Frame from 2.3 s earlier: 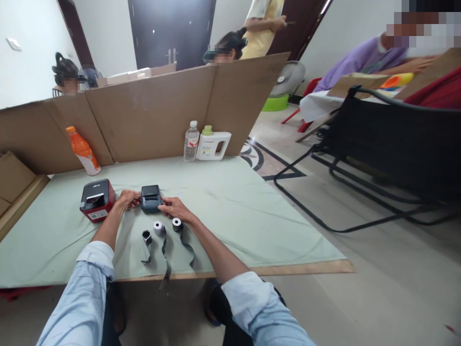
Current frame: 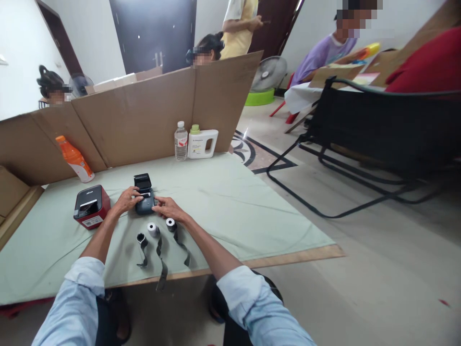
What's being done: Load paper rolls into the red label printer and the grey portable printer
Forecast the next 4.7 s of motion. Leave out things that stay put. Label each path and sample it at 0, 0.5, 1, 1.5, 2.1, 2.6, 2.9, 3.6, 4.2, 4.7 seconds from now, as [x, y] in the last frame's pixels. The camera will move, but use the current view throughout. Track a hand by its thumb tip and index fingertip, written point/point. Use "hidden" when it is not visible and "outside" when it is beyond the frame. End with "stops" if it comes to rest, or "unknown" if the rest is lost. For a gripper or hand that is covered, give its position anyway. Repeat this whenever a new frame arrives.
thin black paper roll: [142, 239] [142, 239] [142, 239] [142, 239] [142, 239] [142, 239] [142, 239] [134, 206] [141, 204] [144, 200]
black-wrapped white paper roll: [171, 225] [171, 225] [171, 225] [171, 224] [181, 218] [183, 218] [180, 226] stops
small white paper roll: [144, 195] [143, 190] [158, 190] [148, 200] [167, 221] [165, 224] stops
left hand: [143, 198]/[143, 198] [142, 184]/[141, 189] [162, 192]/[157, 193] [149, 203]/[152, 204] [161, 223]/[172, 224] [147, 220]/[157, 213] [131, 243]/[143, 231] [129, 212]/[135, 202] [141, 208]/[144, 195] [145, 206]/[146, 196]
right hand: [151, 208]/[150, 199] [153, 201]/[152, 194] [161, 189]/[164, 194] [167, 230]/[165, 220] [178, 223]/[174, 220] [173, 218]/[169, 209] [167, 216]/[163, 212] [142, 212]/[139, 200] [141, 204]/[135, 198] [143, 204]/[139, 197]

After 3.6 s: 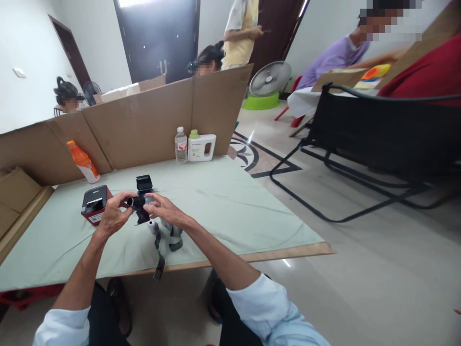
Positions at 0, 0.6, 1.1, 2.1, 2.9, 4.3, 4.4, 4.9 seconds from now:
thin black paper roll: [136, 202] [142, 200] [145, 196] [146, 194] hidden hidden hidden hidden
left hand: [131, 207]/[137, 199] [142, 203]/[145, 192] [146, 201]/[147, 194] [142, 194]/[145, 190] [143, 207]/[149, 197] [138, 204]/[146, 195] [139, 208]/[145, 196] [142, 214]/[145, 196]
right hand: [143, 207]/[141, 198] [142, 199]/[138, 196] [144, 200]/[141, 194] [149, 205]/[147, 201] [152, 207]/[147, 207] [152, 212]/[148, 206] [153, 212]/[148, 206] [155, 210]/[150, 201]

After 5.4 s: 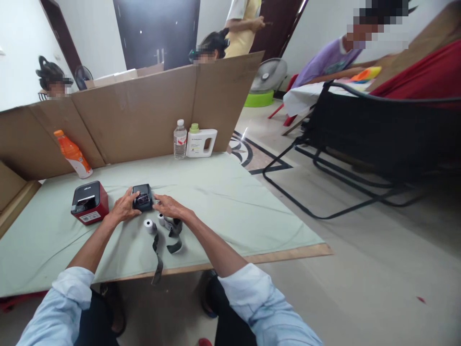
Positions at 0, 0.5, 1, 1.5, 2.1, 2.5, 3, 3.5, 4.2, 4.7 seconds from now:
grey portable printer: [142, 197] [142, 196] [142, 197] [175, 182] [182, 184] [181, 187] stops
red label printer: [89, 202] [89, 202] [89, 202] [89, 202] [89, 202] [89, 202] [89, 202] [89, 205] [141, 199] [142, 199]
left hand: [139, 213]/[139, 192] [140, 210]/[140, 193] [140, 211]/[138, 192] [169, 195]/[174, 176] [168, 188]/[175, 173] [139, 220]/[143, 206] [87, 225]/[74, 215] [94, 216]/[88, 206] [140, 215]/[133, 201] [154, 231]/[154, 216]
right hand: [154, 206]/[151, 201] [153, 206]/[147, 198] [153, 203]/[144, 193] unknown

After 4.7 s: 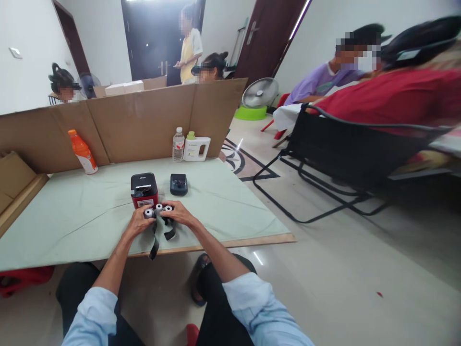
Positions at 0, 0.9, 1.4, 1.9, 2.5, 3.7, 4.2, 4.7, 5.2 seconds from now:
white paper roll with long dark tail: [149, 213] [139, 224] stops
black-wrapped white paper roll: [168, 210] [153, 222] stops
small white paper roll: [159, 208] [146, 221] stops
left hand: [153, 219]/[154, 207] [141, 229]/[147, 219] [141, 230]/[148, 218] [137, 233]/[144, 216] [132, 204]/[135, 194] [134, 204]/[135, 197] [133, 191]/[135, 184] [136, 194]/[143, 192] [134, 192]/[143, 190]
right hand: [159, 213]/[158, 208] [144, 222]/[143, 223] [146, 222]/[144, 221] [151, 211]/[150, 208] [152, 203]/[152, 192] [151, 205]/[151, 193] [151, 206]/[152, 192] [152, 203]/[152, 185] [144, 181]/[147, 187]

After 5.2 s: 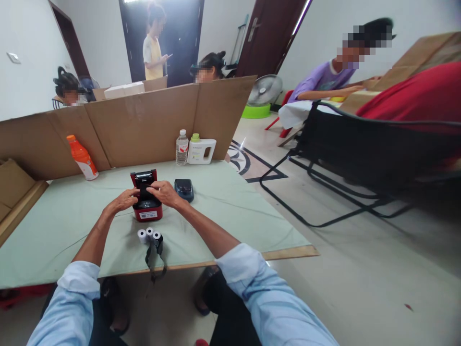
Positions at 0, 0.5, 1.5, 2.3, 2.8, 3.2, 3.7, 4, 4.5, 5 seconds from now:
white paper roll with long dark tail: [143, 235] [143, 235] [143, 235] [143, 235] [143, 235] [130, 233] [138, 209] [145, 191] stops
paper roll with dark tail: [144, 194] [144, 184] [185, 219] [179, 222] [177, 222] [176, 222] [176, 222] hidden hidden hidden
left hand: [137, 201]/[146, 198] [150, 196]/[151, 192] [180, 222]/[182, 222] [135, 233]/[142, 223] [146, 240]/[145, 232] [131, 237]/[129, 230] [135, 214]/[134, 206] [137, 193]/[143, 188] [139, 194]/[146, 189] [138, 195]/[146, 192]
right hand: [147, 189]/[150, 196] [142, 170]/[151, 177] [183, 222]/[179, 219] [176, 226]/[175, 215] [162, 226]/[160, 218] [159, 221]/[156, 218] [141, 217]/[140, 213] [148, 202]/[148, 191] [152, 206]/[149, 203] [152, 207]/[150, 205]

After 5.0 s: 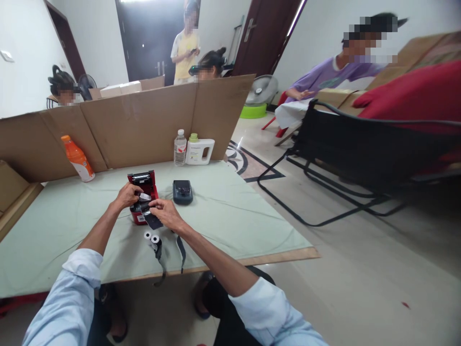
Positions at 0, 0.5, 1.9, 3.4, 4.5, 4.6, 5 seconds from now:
left hand: [136, 197]/[143, 194] [136, 197]/[143, 195] [142, 196]/[146, 199] [135, 216]/[139, 201] [134, 219]/[133, 199] stops
right hand: [150, 210]/[148, 207] [150, 211]/[148, 208] [150, 215]/[147, 210] [160, 220]/[153, 208] [152, 213]/[147, 204] stops

